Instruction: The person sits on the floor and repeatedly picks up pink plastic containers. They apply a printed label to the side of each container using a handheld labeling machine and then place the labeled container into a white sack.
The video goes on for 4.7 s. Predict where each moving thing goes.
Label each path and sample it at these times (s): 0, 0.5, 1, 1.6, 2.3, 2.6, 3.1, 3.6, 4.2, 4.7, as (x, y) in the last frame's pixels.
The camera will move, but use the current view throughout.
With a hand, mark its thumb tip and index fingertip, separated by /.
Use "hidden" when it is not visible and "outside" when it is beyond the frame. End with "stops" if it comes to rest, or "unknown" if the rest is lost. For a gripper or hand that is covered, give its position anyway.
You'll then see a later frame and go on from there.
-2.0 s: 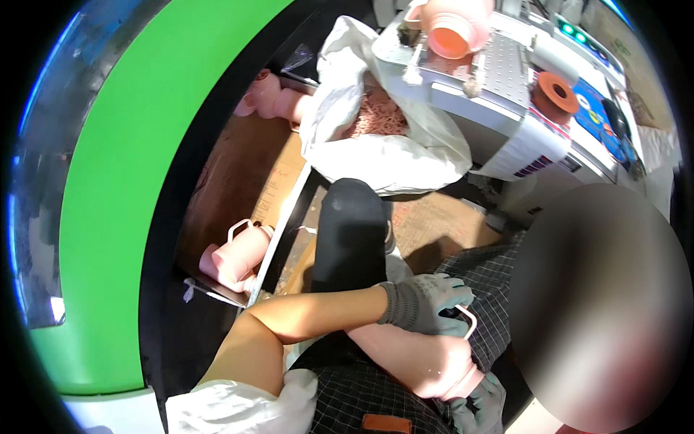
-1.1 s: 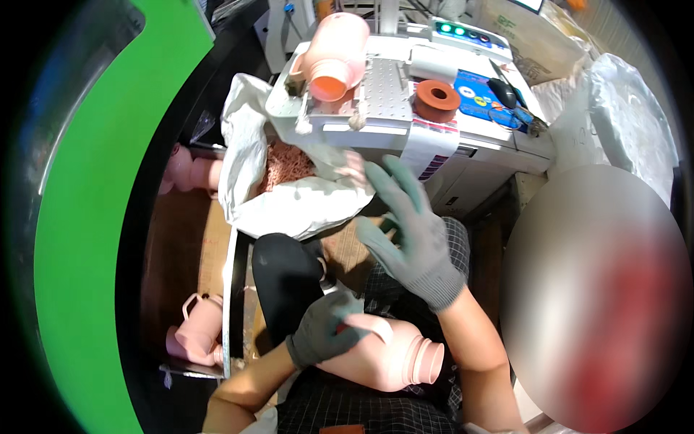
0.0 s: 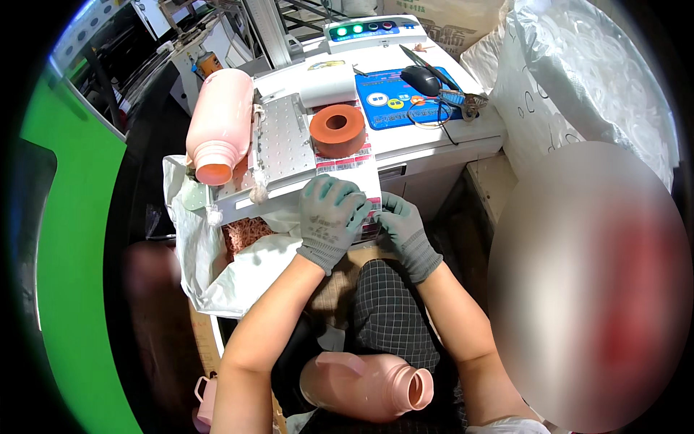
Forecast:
pink plastic jug with handle: (363, 386) (376, 387) (393, 402) (370, 380) (378, 384) (368, 381) (367, 391) (344, 382) (343, 393) (352, 397)
small red printed sticker: hidden (340, 344) (329, 364) (316, 385) hidden hidden hidden hidden hidden hidden
white label backing strip: (358, 187) (343, 202) stops
translucent sealing ring: hidden hidden hidden hidden hidden (552, 281) hidden hidden (349, 387) (358, 396)
left hand: (367, 205)/(358, 201) (327, 338)/(323, 343) (366, 394)/(366, 391) (308, 384)/(310, 385) (390, 408)/(392, 378) (369, 386)/(367, 339) (370, 386)/(363, 369) (343, 382)/(334, 369) (342, 367)/(343, 360) (354, 389)/(351, 372)
right hand: (373, 215)/(365, 200) (450, 292)/(440, 281) (427, 420)/(433, 376) (407, 430)/(430, 377) (481, 352)/(478, 343) (545, 278)/(549, 279) (370, 392)/(369, 369) (337, 409)/(341, 387) (346, 401)/(360, 386) (356, 410)/(362, 396)

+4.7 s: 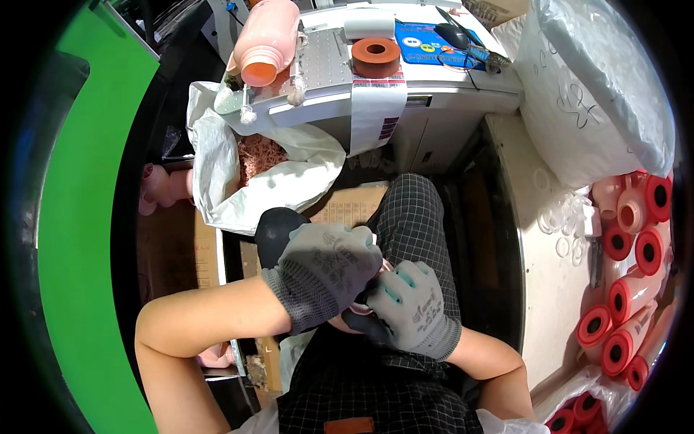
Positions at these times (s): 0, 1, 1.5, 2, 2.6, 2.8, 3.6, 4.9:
pink plastic jug with handle: (358, 298) (395, 313) (443, 101) (278, 40) (258, 32) (264, 41) stops
pink plastic jug with handle: (267, 39) (267, 39) (258, 43) (304, 300) (280, 300) (316, 296) (338, 283) (350, 258)
red round jug base: hidden hidden hidden hidden hidden hidden outside (454, 247)
left hand: (361, 288)/(361, 269) (412, 343)/(409, 299) (271, 91)/(269, 64) (327, 301)/(304, 249) (264, 339)/(311, 325) (292, 303)/(300, 246) (310, 251)/(319, 213) (259, 257)/(270, 242)
right hand: (358, 317)/(368, 299) (455, 317)/(455, 296) (463, 189)/(517, 137) (287, 69)/(254, 55) (248, 100)/(235, 71) (349, 200)/(358, 162) outside/(560, 430) (456, 278)/(460, 232)

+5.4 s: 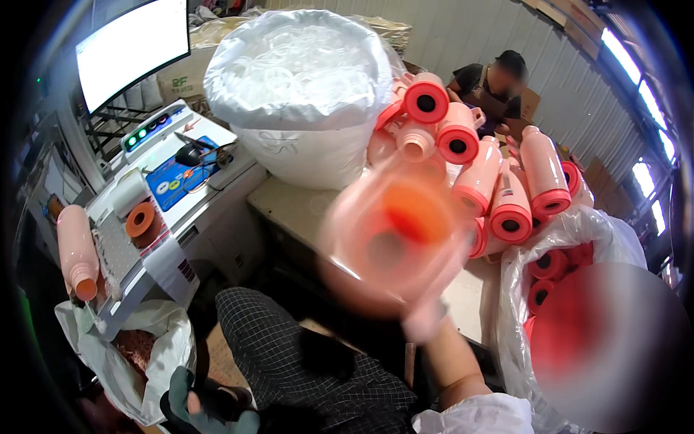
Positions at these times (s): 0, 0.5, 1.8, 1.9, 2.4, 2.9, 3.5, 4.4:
pink plastic jug with handle: outside outside (137, 428) (181, 416) (237, 404) (236, 399) (236, 396) (232, 392)
pink plastic scrap: hidden hidden (165, 417) (204, 419) (270, 423) (278, 396) (204, 361) hidden
left hand: (255, 402)/(196, 380) (248, 408)/(210, 396) outside (151, 411)/(143, 394) (279, 413)/(240, 394) (280, 389)/(240, 368) (253, 398)/(213, 389) (254, 398)/(196, 384)
right hand: (408, 247)/(397, 236) (478, 172)/(486, 157) outside/(157, 389) outside/(186, 409) (281, 428)/(255, 410) (277, 403)/(270, 396) (157, 382)/(132, 354) (330, 252)/(329, 247)

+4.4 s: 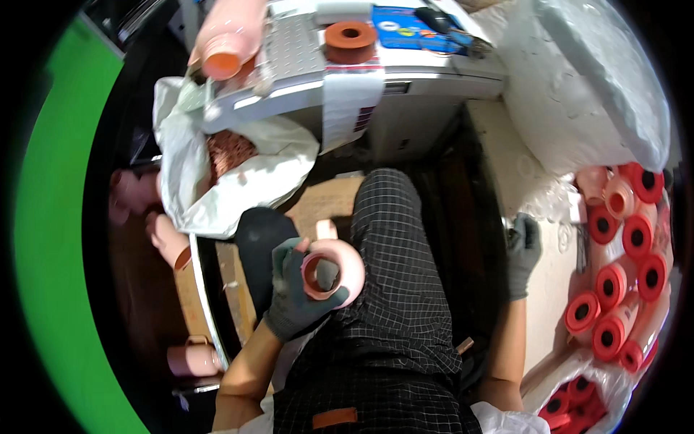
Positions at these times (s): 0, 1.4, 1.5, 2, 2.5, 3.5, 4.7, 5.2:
pink plastic jug with handle: (230, 33) (230, 33) (230, 33) (230, 33) (230, 33) (230, 33) (230, 33) (206, 223)
pink plastic jug with handle: (332, 271) (334, 268) (333, 268) (327, 277) (327, 277) (338, 296) (385, 203) (283, 10)
small red printed sticker: hidden hidden hidden hidden (379, 121) hidden (350, 158) hidden
white label backing strip: (350, 106) (350, 106) (350, 106) (349, 103) (365, 94) (352, 107) stops
translucent sealing ring: (514, 222) (331, 279) (330, 279) hidden hidden hidden hidden hidden
left hand: (345, 291)/(307, 241) (320, 280)/(318, 270) (321, 280)/(317, 269) (337, 148)/(327, 136) (362, 124)/(349, 99) (404, 356)/(404, 345) (261, 128)/(242, 104) (271, 268)/(258, 267)
right hand: (515, 226)/(515, 221) (332, 306)/(333, 288) (333, 307)/(332, 287) (396, 173)/(402, 154) (379, 128)/(375, 115) (399, 348)/(413, 294) (429, 286)/(469, 239) (333, 88)/(306, 42)

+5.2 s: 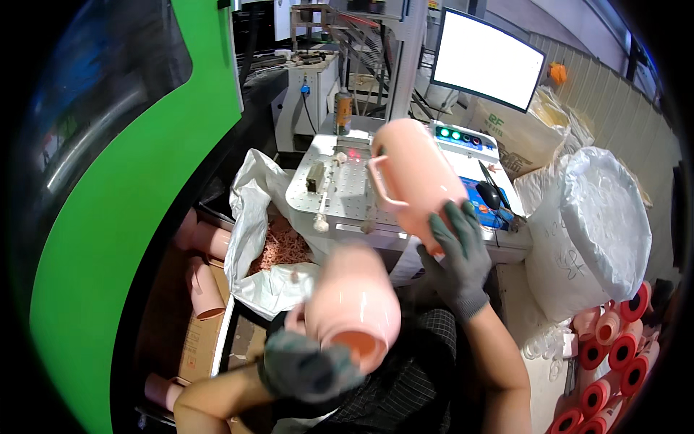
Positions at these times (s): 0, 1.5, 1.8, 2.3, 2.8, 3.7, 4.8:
pink plastic jug with handle: (351, 309) (376, 375) (367, 388) (384, 335) (403, 353) (433, 363) (650, 300)
pink plastic jug with handle: (421, 182) (372, 172) stops
red round jug base: hidden hidden hidden (533, 347) (484, 352) (515, 365) (626, 319)
small red printed sticker: hidden hidden hidden (391, 337) (416, 341) (452, 395) hidden
left hand: (360, 352)/(360, 348) (369, 319)/(378, 303) (364, 338)/(367, 315) (312, 312)/(320, 300) (348, 343)/(358, 330) (352, 342)/(354, 329) (377, 372)/(381, 343)

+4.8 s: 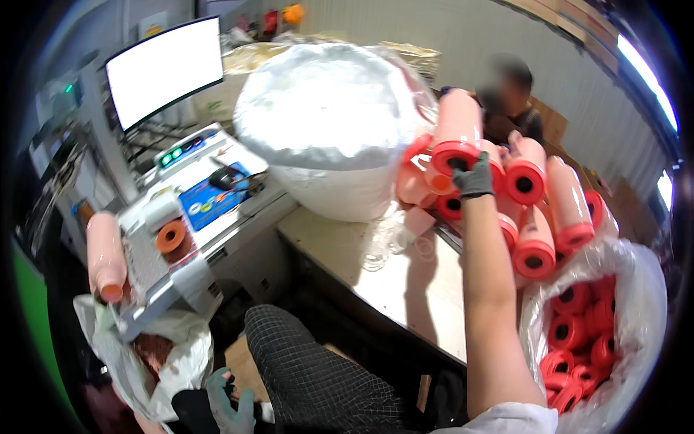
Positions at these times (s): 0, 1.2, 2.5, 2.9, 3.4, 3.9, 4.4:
pink plastic jug with handle: (458, 128) (474, 175) stops
pink plastic jug with handle: (146, 426) (146, 426) outside outside outside outside outside
red round jug base: (455, 159) (478, 199) stops
left hand: (246, 400)/(225, 378) (148, 417)/(140, 417) (351, 430)/(347, 417) (364, 427)/(335, 406) (319, 420)/(280, 404) (342, 403)/(312, 382) (344, 412)/(317, 393)
right hand: (452, 158)/(461, 149) (231, 407)/(218, 385) outside/(353, 422) (364, 428)/(378, 421) (307, 388)/(317, 392) (340, 395)/(347, 399) (289, 337)/(279, 303)

